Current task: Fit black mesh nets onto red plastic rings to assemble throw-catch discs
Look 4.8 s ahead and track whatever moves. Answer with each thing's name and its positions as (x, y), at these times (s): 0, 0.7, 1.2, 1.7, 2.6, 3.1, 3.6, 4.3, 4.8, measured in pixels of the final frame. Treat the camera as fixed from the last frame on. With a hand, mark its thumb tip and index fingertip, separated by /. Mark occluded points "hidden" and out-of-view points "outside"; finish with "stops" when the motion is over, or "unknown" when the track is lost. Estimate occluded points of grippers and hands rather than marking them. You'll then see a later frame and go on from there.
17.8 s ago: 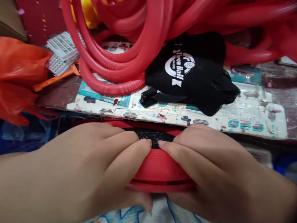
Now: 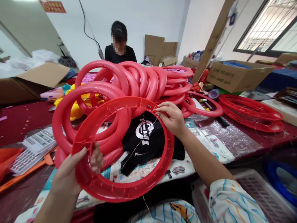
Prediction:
red plastic half-ring with inner pegs: (123, 149) (128, 137) (124, 139) (116, 147) (97, 188) (88, 195) (101, 170) (84, 173) (94, 169)
thin light-string wire: (142, 141) (144, 128) (146, 133) (145, 136) (145, 137) (142, 133) (144, 106) (137, 87) (158, 100)
left hand: (92, 145)/(98, 145) (97, 131)/(105, 132) (96, 132)/(104, 135) (86, 142)/(95, 140) (71, 171)/(69, 165) (55, 150)/(75, 154) (92, 124)/(88, 124) (163, 147)/(151, 126) (161, 154)/(156, 145)
right hand: (158, 112)/(156, 110) (124, 154)/(123, 154) (170, 143)/(160, 142) (216, 86)/(198, 94) (165, 134)/(158, 135) (146, 133)/(145, 133) (149, 117)/(152, 119) (147, 129)/(149, 130) (149, 142)/(150, 141)

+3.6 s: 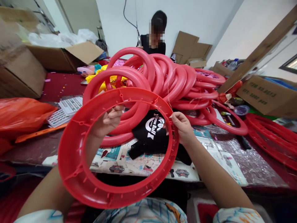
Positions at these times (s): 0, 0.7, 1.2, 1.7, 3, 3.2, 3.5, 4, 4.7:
red plastic half-ring with inner pegs: (119, 147) (110, 143) (119, 140) (124, 142) (131, 139) (129, 139) (128, 138) (125, 140) (123, 142)
thin light-string wire: (169, 102) (171, 82) (185, 100) (175, 99) (182, 115) (180, 113) (186, 124) (186, 121) (186, 118)
left hand: (120, 105)/(118, 104) (178, 147)/(168, 124) (172, 153)/(168, 143) (173, 148)/(166, 142) (166, 159)/(162, 150) (163, 157)/(163, 142) (164, 152)/(164, 140) (164, 159)/(165, 142) (167, 147)/(162, 148)
right hand: (172, 115)/(171, 118) (168, 124)/(169, 126) (164, 138)/(165, 137) (160, 140)/(162, 139) (158, 144)/(162, 144) (159, 144)/(161, 142) (159, 142)/(161, 142) (159, 139)/(160, 139) (158, 140)/(159, 138)

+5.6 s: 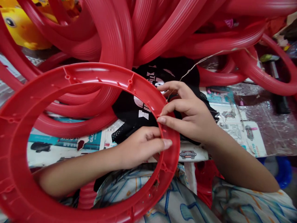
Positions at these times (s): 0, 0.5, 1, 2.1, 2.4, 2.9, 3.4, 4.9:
red plastic half-ring with inner pegs: (86, 146) (89, 154) (86, 157) (80, 140) (80, 144) (72, 144) (74, 144) (84, 146)
thin light-string wire: (204, 59) (208, 59) (224, 66) (206, 70) (214, 73) (204, 80) hidden hidden
left hand: (177, 146)/(172, 148) (177, 122)/(168, 112) (175, 130)/(171, 119) (177, 135)/(168, 124) (176, 136)/(165, 110) (168, 135)/(170, 111) (163, 144)/(165, 121) (165, 131)/(163, 121)
right hand: (158, 119)/(159, 120) (159, 119)/(162, 118) (159, 120)/(162, 117) (156, 126)/(158, 112) (161, 133)/(160, 122) (159, 126)/(161, 119) (154, 128)/(158, 123) (157, 125)/(158, 125)

